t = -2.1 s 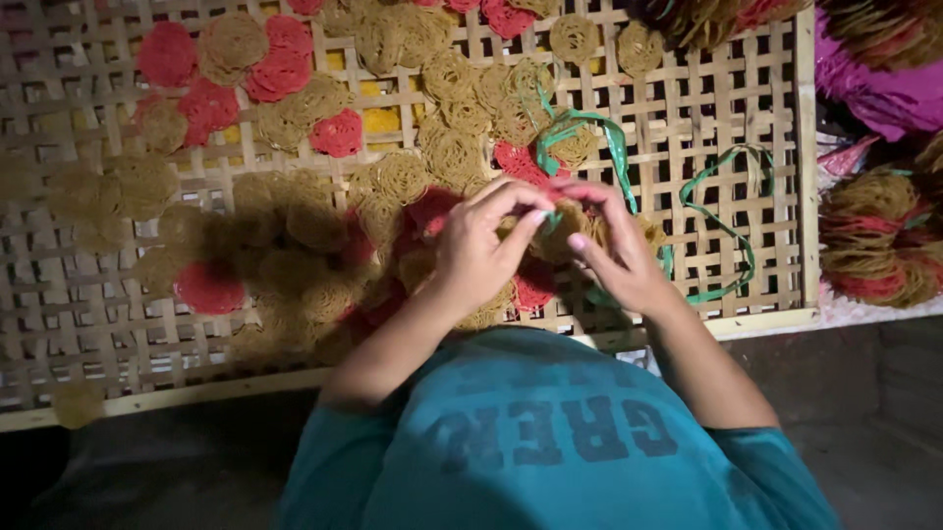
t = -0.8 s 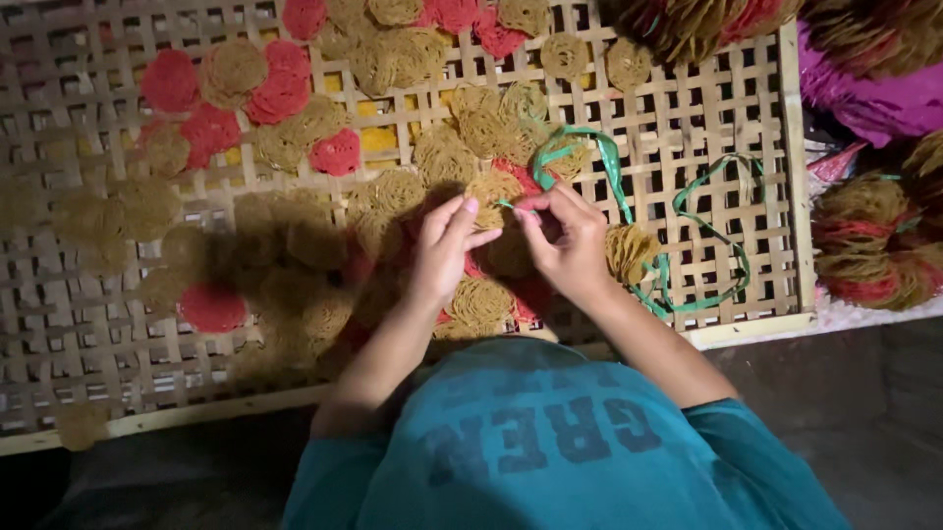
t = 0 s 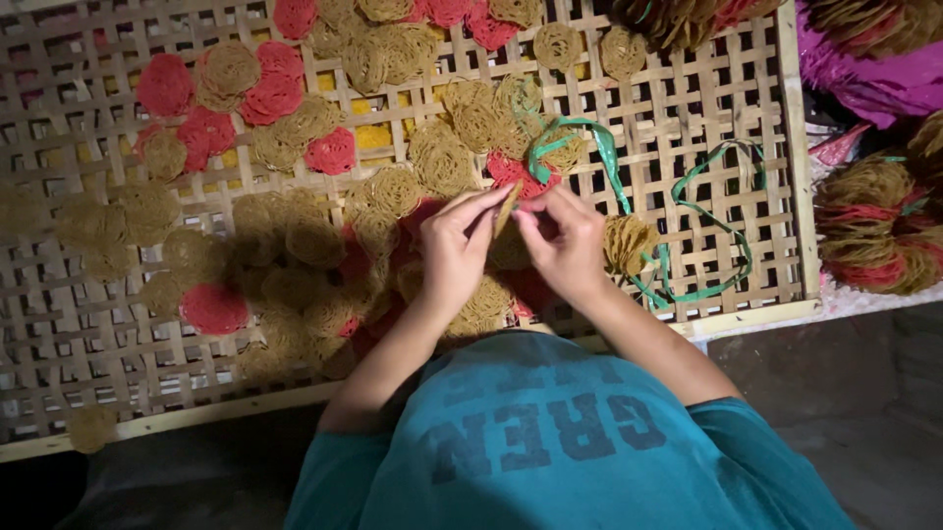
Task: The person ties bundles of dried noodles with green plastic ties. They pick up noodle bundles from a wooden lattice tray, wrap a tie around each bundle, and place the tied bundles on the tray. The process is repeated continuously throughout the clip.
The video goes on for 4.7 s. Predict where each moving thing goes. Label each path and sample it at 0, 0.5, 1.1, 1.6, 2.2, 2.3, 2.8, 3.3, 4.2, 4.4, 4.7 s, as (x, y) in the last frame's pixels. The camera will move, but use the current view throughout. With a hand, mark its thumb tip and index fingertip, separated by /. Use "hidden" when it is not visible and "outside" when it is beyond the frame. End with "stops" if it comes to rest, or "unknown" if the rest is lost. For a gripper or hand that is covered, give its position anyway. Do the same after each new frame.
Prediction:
green plastic tie: (516, 208) (515, 212) (528, 198) (528, 204) (499, 196) (507, 200) (532, 216) (551, 190) (506, 192) (504, 195) (513, 200)
strung stack of noodle discs: (625, 244) (616, 236) (615, 246) (619, 249) (622, 243) (622, 242) (618, 238) (601, 228) (622, 238) stops
tan noodle disc: (507, 209) (536, 219) (541, 238) hidden hidden hidden hidden hidden hidden hidden hidden
tan noodle disc: hidden hidden hidden (399, 106) (491, 193) (498, 194) (511, 221) (537, 226) hidden hidden hidden
left hand: (495, 208)/(505, 182) (503, 199)/(487, 194) (520, 193)/(510, 174) (382, 118)/(383, 100) (475, 201)/(487, 174) (485, 204)/(495, 176) (494, 214)/(505, 203) (537, 177)/(546, 164) (484, 201)/(482, 175) (490, 205)/(487, 179) (499, 209)/(497, 181)
right hand: (520, 212)/(528, 207) (564, 228)/(559, 214) (543, 210)/(549, 209) (539, 207)/(542, 207) (511, 204)/(518, 201) (513, 204)/(520, 199) (522, 217)/(529, 194) (562, 203)/(561, 192) (523, 202)/(528, 196) stops

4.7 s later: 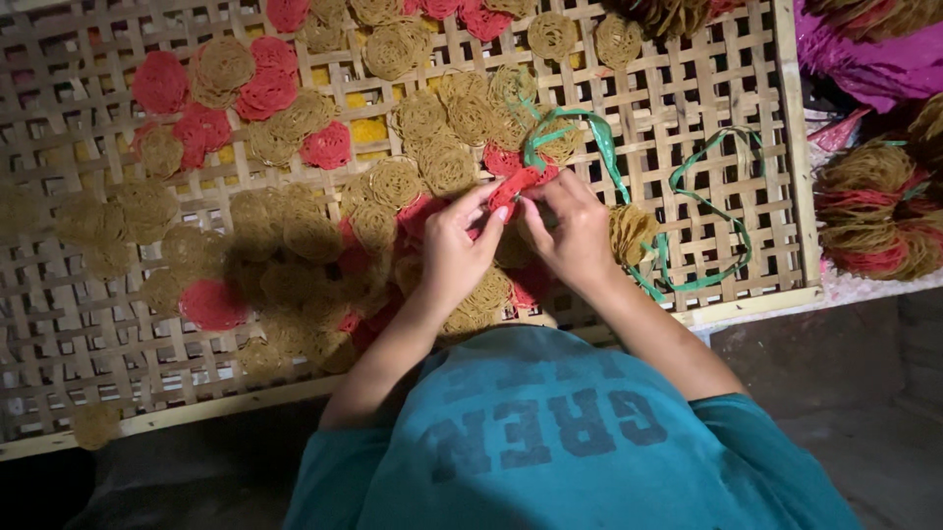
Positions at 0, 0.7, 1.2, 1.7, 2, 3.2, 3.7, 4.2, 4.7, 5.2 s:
green plastic tie: (517, 199) (519, 206) (535, 207) (580, 219) (529, 214) (500, 224) (503, 224) (503, 222) (518, 206) (510, 217)
red noodle disc: (513, 188) (517, 209) (538, 219) (545, 219) (541, 233) hidden hidden hidden hidden hidden
red noodle disc: hidden hidden hidden hidden (426, 196) (497, 200) stops
left hand: (503, 208)/(501, 180) (505, 205)/(507, 202) (531, 188)/(519, 181) (463, 210)/(464, 174) (422, 196)/(427, 177) (486, 205)/(493, 175) (490, 210)/(492, 175) (487, 207)/(484, 172) stops
right hand: (526, 203)/(531, 196) (529, 214)/(535, 194) (558, 224)/(552, 189) (577, 204)/(555, 177) (545, 214)/(544, 202) (514, 228)/(520, 217) (518, 226)/(519, 214) (520, 223)/(520, 211) (527, 212)/(531, 206) (518, 224)/(524, 215)

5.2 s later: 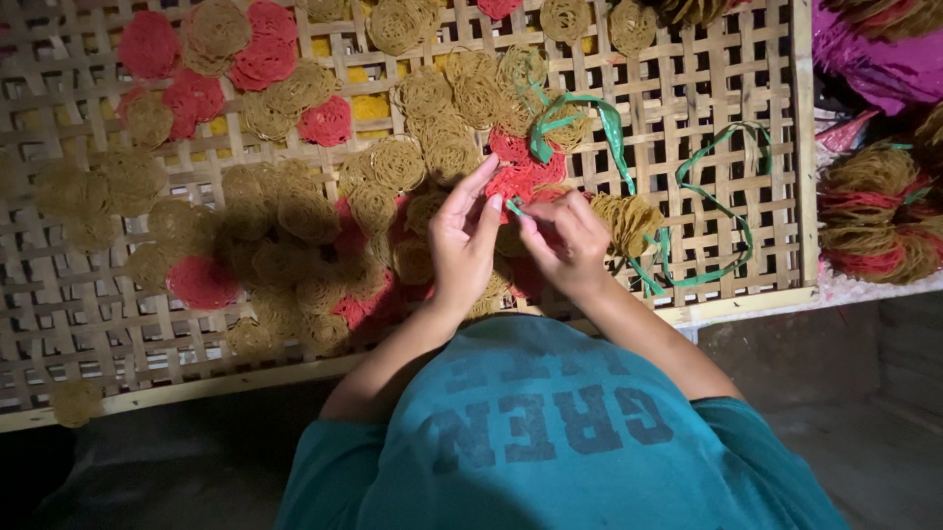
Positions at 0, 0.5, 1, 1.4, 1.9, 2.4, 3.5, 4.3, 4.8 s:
green plastic tie: (516, 208) (522, 197) (523, 208) (515, 187) (521, 211) (515, 204) (506, 212) (511, 207) (518, 193)
red noodle disc: (508, 188) (510, 195) (482, 217) (468, 181) (468, 181) (468, 188) (500, 197) (508, 193) (527, 207)
left hand: (498, 200)/(491, 160) (502, 204)/(499, 166) (514, 217)/(514, 175) (485, 186)/(488, 190) (504, 215)/(503, 207) (476, 206)/(464, 167) (483, 190)/(495, 157) (484, 212)/(498, 176) (510, 190)/(516, 179)
right hand: (523, 215)/(531, 205) (527, 206)/(528, 195) (535, 205)/(531, 203) (528, 206)/(530, 194) (522, 218)/(520, 210) (529, 206)/(532, 201) (509, 216)/(517, 208) (516, 210)/(521, 201) (538, 203)/(542, 178)

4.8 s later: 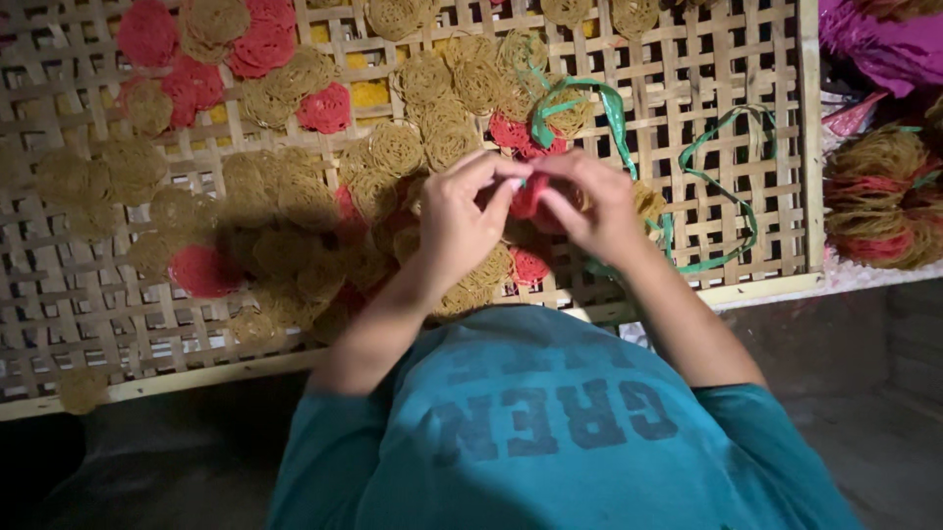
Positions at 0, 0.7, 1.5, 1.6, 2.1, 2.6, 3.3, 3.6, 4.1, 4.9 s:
green plastic tie: (523, 183) (535, 183) (513, 205) (508, 206) (510, 202) (511, 201) (520, 203) (552, 203) (563, 206) (536, 202)
red noodle disc: (532, 197) (545, 204) (559, 175) (560, 174) (559, 175) (559, 176) (560, 174) hidden hidden hidden
tan noodle disc: hidden hidden (481, 190) (487, 188) (498, 193) (502, 193) (514, 196) (527, 192) (547, 198) (549, 204)
left hand: (514, 180)/(520, 169) (530, 184)/(529, 173) (454, 190)/(470, 192) (460, 194)/(476, 197) (476, 202)/(492, 202) (485, 210)/(497, 190) (498, 208)/(500, 194) (507, 207)/(513, 193) (531, 222)/(534, 204) (523, 193)/(522, 187)
right hand: (544, 194)/(548, 167) (543, 185)/(549, 180) (528, 205)/(530, 200) (522, 209)/(522, 201) (519, 207)/(521, 201) (519, 210)/(520, 202) (527, 204)/(531, 199) (533, 205)/(537, 199) (561, 210)/(554, 201) (574, 185)/(562, 198)

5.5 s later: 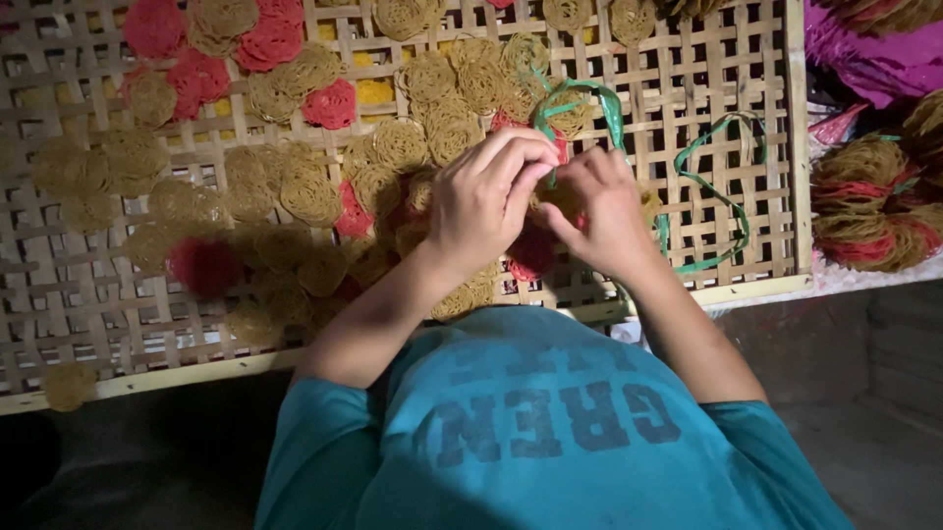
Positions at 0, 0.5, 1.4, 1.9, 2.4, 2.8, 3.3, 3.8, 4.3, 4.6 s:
green plastic tie: (553, 177) (575, 182) (545, 191) (508, 191) (506, 186) (511, 179) (503, 190) (588, 155) (550, 194) (507, 202)
strung stack of noodle discs: (626, 209) (586, 201) (618, 197) (627, 198) (630, 199) (630, 198) (630, 197) (597, 192) (614, 195) (623, 192)
tan noodle disc: hidden hidden (485, 189) (487, 188) (485, 172) (496, 180) (499, 176) hidden hidden hidden
tan noodle disc: hidden hidden hidden hidden hidden hidden hidden hidden (452, 196) (489, 182)
left hand: (542, 165)/(542, 160) (501, 223)/(511, 197) (471, 183)/(474, 167) (481, 199)/(486, 171) (476, 191)/(484, 164) (488, 200)/(488, 170) (490, 202)/(484, 171) (469, 243)/(473, 214) (444, 189)/(444, 174) (468, 178)/(472, 158)
right hand: (557, 205)/(565, 180) (584, 186)/(581, 186) (562, 201)/(564, 193) (522, 194)/(523, 184) (516, 194)/(520, 183) (520, 187)/(525, 179) (516, 196)/(517, 187) (594, 161)/(599, 160) (558, 198)/(561, 193) (522, 206)/(522, 196)

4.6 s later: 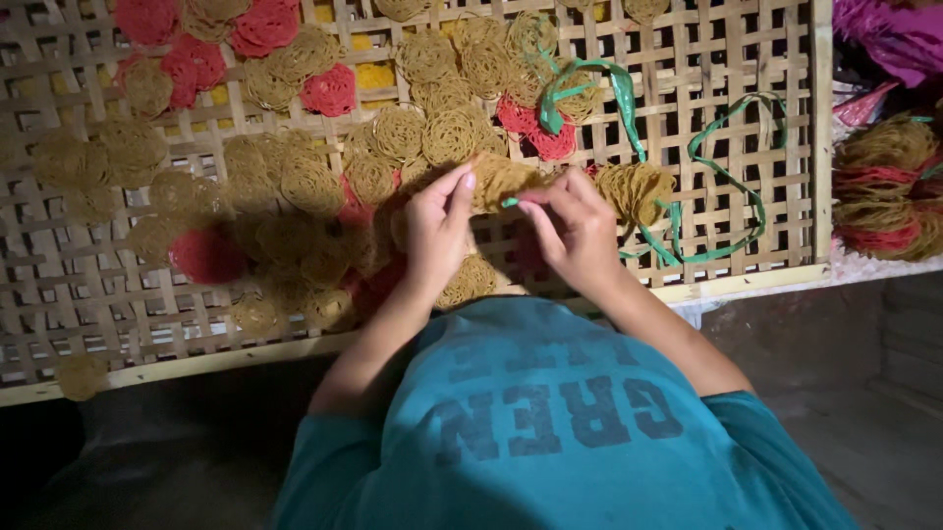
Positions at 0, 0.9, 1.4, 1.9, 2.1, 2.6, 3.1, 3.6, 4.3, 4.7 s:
green plastic tie: (510, 202) (497, 189) (499, 191) (500, 186) (500, 182) (572, 159) (509, 215) (504, 207) (508, 213) (534, 173)
strung stack of noodle discs: (628, 193) (629, 196) (629, 195) (630, 196) (633, 201) (600, 193) (618, 191) stops
tan noodle disc: (492, 181) (493, 171) (496, 179) (500, 200) (512, 193) (537, 193) hidden hidden hidden hidden
tan noodle disc: hidden hidden hidden hidden hidden hidden (474, 208) (492, 202) (502, 201) (524, 198)
left hand: (470, 177)/(475, 157) (480, 184)/(480, 155) (476, 198)/(488, 161) (485, 184)/(491, 177) (471, 171)/(480, 169) (497, 230)/(501, 198) (450, 196)/(469, 192) (467, 196)/(489, 186) (487, 207)/(498, 181) (506, 189)/(521, 171)
right hand: (525, 206)/(525, 196) (501, 202)/(502, 190) (503, 198)/(507, 189) (514, 196)/(518, 177) (545, 203)/(543, 187) (569, 172)/(562, 175) (528, 213)/(528, 203) (514, 215)/(516, 203) (512, 217)/(517, 207) (567, 199)/(551, 170)

